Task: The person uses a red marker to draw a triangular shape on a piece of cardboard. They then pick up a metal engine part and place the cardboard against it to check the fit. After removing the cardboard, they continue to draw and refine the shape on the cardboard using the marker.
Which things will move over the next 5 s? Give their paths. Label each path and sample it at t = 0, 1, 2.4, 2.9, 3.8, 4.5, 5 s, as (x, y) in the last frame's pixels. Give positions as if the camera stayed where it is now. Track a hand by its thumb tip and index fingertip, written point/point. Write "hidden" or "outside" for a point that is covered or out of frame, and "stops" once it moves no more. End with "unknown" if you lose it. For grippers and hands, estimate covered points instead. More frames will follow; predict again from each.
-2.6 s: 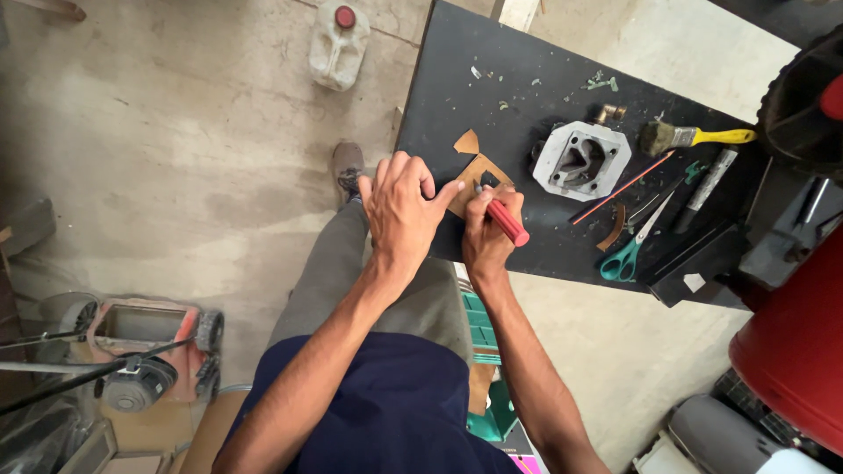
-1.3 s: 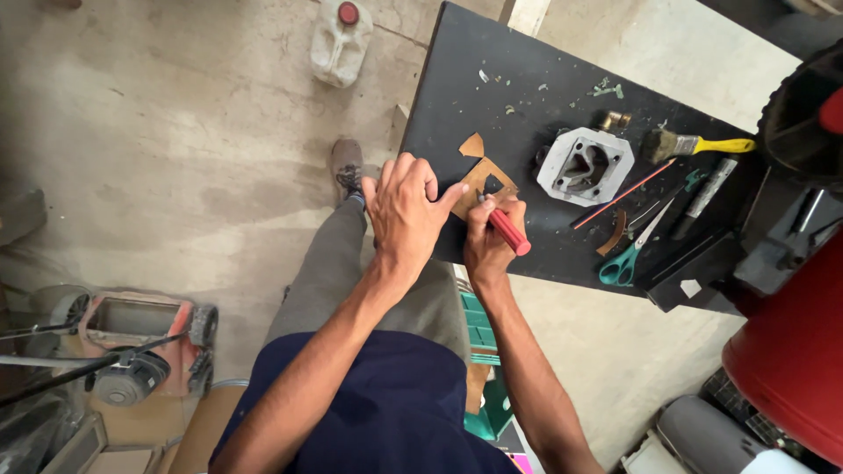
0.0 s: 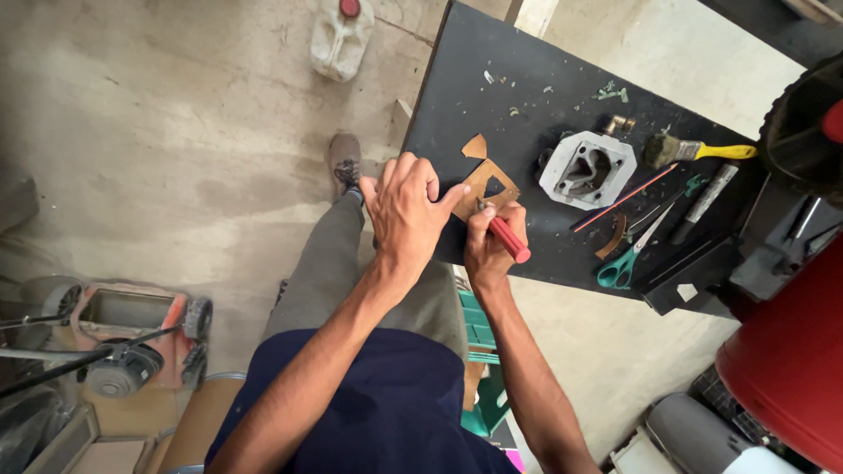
red-handled craft knife (marker-like): (504, 234) (525, 254) (585, 264) (584, 260) (522, 249) (502, 236) (503, 234)
brown cardboard square with triangular cutout: (483, 191) (488, 197) (529, 271) (530, 264) (479, 206) (476, 197) (475, 195)
left hand: (469, 189)/(430, 197) (473, 192)/(435, 196) (533, 263)/(526, 261) (546, 256)/(533, 250) (460, 209)/(458, 188) stops
right hand: (491, 207)/(491, 223) (506, 223)/(506, 229) (531, 262)/(557, 249) (527, 256)/(554, 244) (512, 222)/(531, 212) (486, 209)/(484, 220) (484, 201)/(483, 218)

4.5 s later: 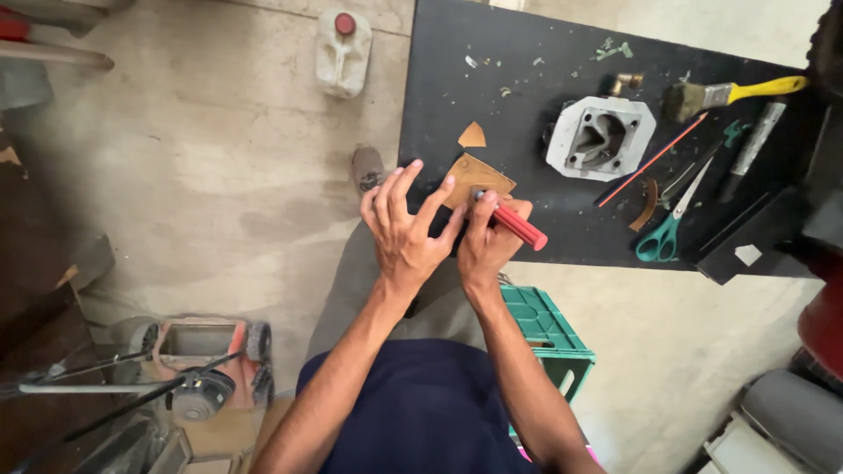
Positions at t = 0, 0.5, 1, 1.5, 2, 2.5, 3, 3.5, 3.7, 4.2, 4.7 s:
red-handled craft knife (marker-like): (514, 221) (513, 218) (513, 219) (513, 218) (510, 219) (504, 222) (518, 232) (542, 255) (521, 266) (543, 252) (526, 255)
left hand: (464, 204)/(452, 180) (460, 204)/(451, 180) (460, 203)/(449, 179) (459, 203)/(449, 179) (460, 203)/(449, 180) (443, 202)/(451, 180) (446, 203)/(451, 180) (467, 215)/(440, 200) (462, 188)/(458, 164) (450, 206)/(427, 229) (467, 221)/(454, 182)
right hand: (492, 195)/(493, 207) (487, 187)/(490, 205) (494, 189)/(491, 211) (493, 188)/(492, 209) (488, 189)/(486, 207) (482, 193)/(484, 209) (497, 202)/(500, 216) (531, 225)/(538, 219) (507, 237)/(514, 229) (524, 220)/(536, 212) (507, 227)/(512, 219)

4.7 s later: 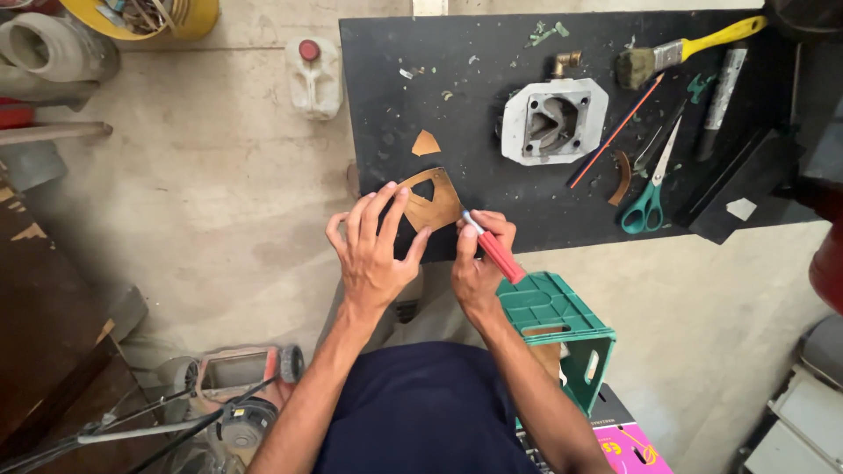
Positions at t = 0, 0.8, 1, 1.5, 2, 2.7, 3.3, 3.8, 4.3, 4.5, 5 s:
red-handled craft knife (marker-like): (495, 249) (499, 226) (512, 231) (472, 219) (487, 214) (474, 220) (471, 222) (468, 222) (486, 215) (486, 202) (482, 199)
brown cardboard square with triangular cutout: (429, 200) (427, 185) (439, 181) (434, 179) (424, 175) (420, 172) (418, 171) (417, 173) (427, 167) (426, 165) (429, 160)
left hand: (431, 226)/(407, 191) (426, 227)/(396, 194) (434, 218)/(405, 177) (427, 213)/(396, 179) (426, 223)/(404, 216) (409, 200)/(403, 171) (408, 200)/(401, 170) (407, 202)/(402, 173) (401, 183)/(408, 153) (398, 189)/(405, 152) (408, 194)/(407, 150)
right hand: (471, 224)/(476, 215) (477, 203)/(483, 191) (490, 206)/(497, 195) (441, 194)/(450, 203) (463, 188)/(470, 181) (440, 202)/(449, 205) (439, 203)/(448, 206) (437, 207)/(445, 210) (449, 197)/(455, 183) (445, 192)/(451, 188) (441, 188)/(450, 187)

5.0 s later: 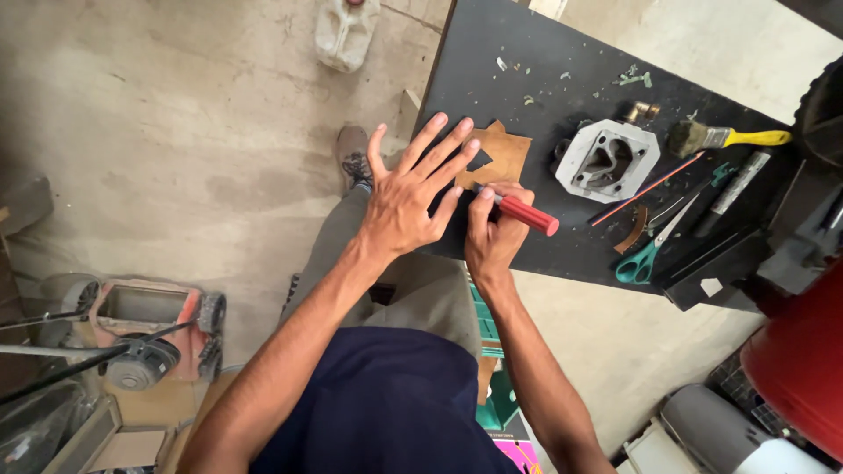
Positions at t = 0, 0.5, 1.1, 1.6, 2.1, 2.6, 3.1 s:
red-handled craft knife (marker-like): (522, 212) (524, 210) (520, 210) (514, 216) (502, 222) (518, 213) (512, 217)

